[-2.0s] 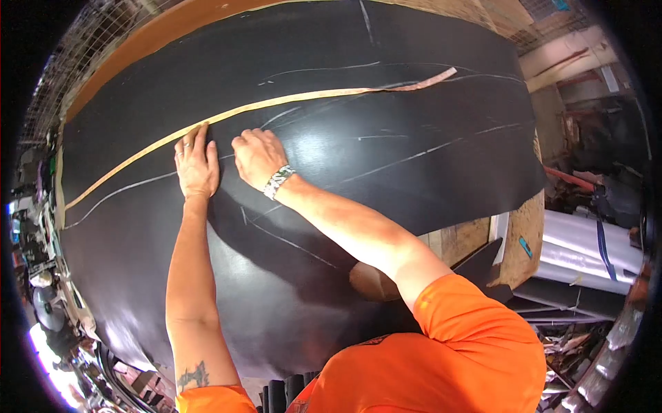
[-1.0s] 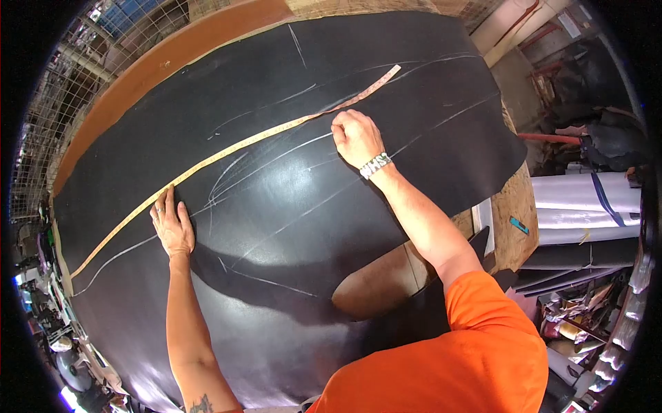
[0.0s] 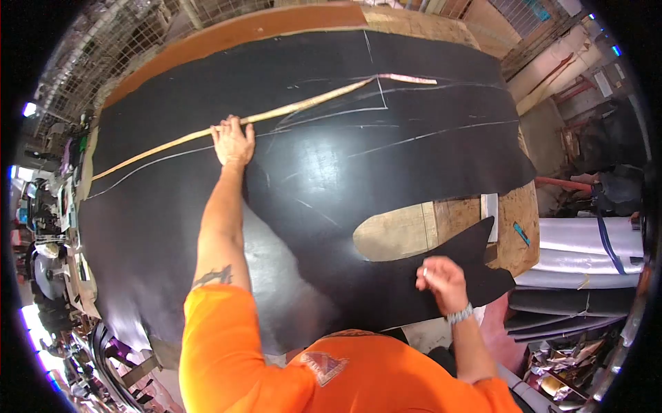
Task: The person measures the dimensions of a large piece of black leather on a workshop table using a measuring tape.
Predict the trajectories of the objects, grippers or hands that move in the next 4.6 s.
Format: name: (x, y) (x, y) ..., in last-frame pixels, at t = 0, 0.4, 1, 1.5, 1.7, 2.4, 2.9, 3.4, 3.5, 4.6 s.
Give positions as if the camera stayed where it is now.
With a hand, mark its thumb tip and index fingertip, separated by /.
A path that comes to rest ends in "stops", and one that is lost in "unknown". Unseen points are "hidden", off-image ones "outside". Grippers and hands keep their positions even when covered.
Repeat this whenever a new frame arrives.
yellow measuring tape: (253, 119) (266, 227) (343, 333) (471, 300) (489, 296) (557, 278) (555, 243) (560, 200) (555, 187) (488, 147)
small white chalk: (425, 272) (432, 328) (521, 253) hidden hidden hidden hidden hidden hidden hidden
left hand: (249, 126)/(236, 117) (251, 246)/(243, 242) (378, 357)/(371, 360) (516, 302)/(511, 298) (516, 291)/(511, 290) (554, 306)/(549, 310) (588, 253)/(584, 255) (584, 192)/(580, 193) (579, 185)/(576, 188) (485, 158)/(480, 159)
right hand: (428, 273)/(426, 264) (447, 313)/(437, 319) (522, 254)/(517, 251) (527, 298)/(522, 294) (548, 289)/(550, 285) (610, 247)/(604, 251) (571, 212)/(568, 211) (584, 175)/(582, 176) (578, 160)/(576, 160) (534, 109)/(533, 110)

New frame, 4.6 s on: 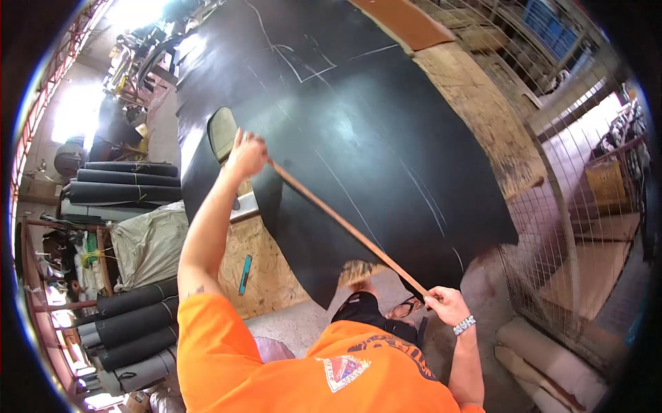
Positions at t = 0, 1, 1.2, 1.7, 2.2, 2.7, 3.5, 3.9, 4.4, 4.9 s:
yellow measuring tape: (346, 225) (307, 146) (307, 147) (353, 222) (359, 237) (335, 195) (335, 189) (357, 218) (390, 273) (372, 336)
left hand: (264, 158)/(264, 155) (270, 105)/(260, 95) (265, 104)/(257, 95) (263, 102)/(257, 94) (262, 101)/(257, 92) (266, 111)/(263, 98) (267, 107)/(258, 98) (284, 152)/(276, 139) (383, 335)/(383, 329) (351, 354)/(346, 359)
right hand: (430, 299)/(430, 300) (349, 203)/(354, 206) (354, 207)/(357, 208) (421, 302)/(420, 304) (431, 311)/(434, 307) (431, 315)/(432, 318) (434, 319)/(434, 322) (434, 320)/(435, 322) (431, 317)/(433, 318) (433, 323)/(433, 321)

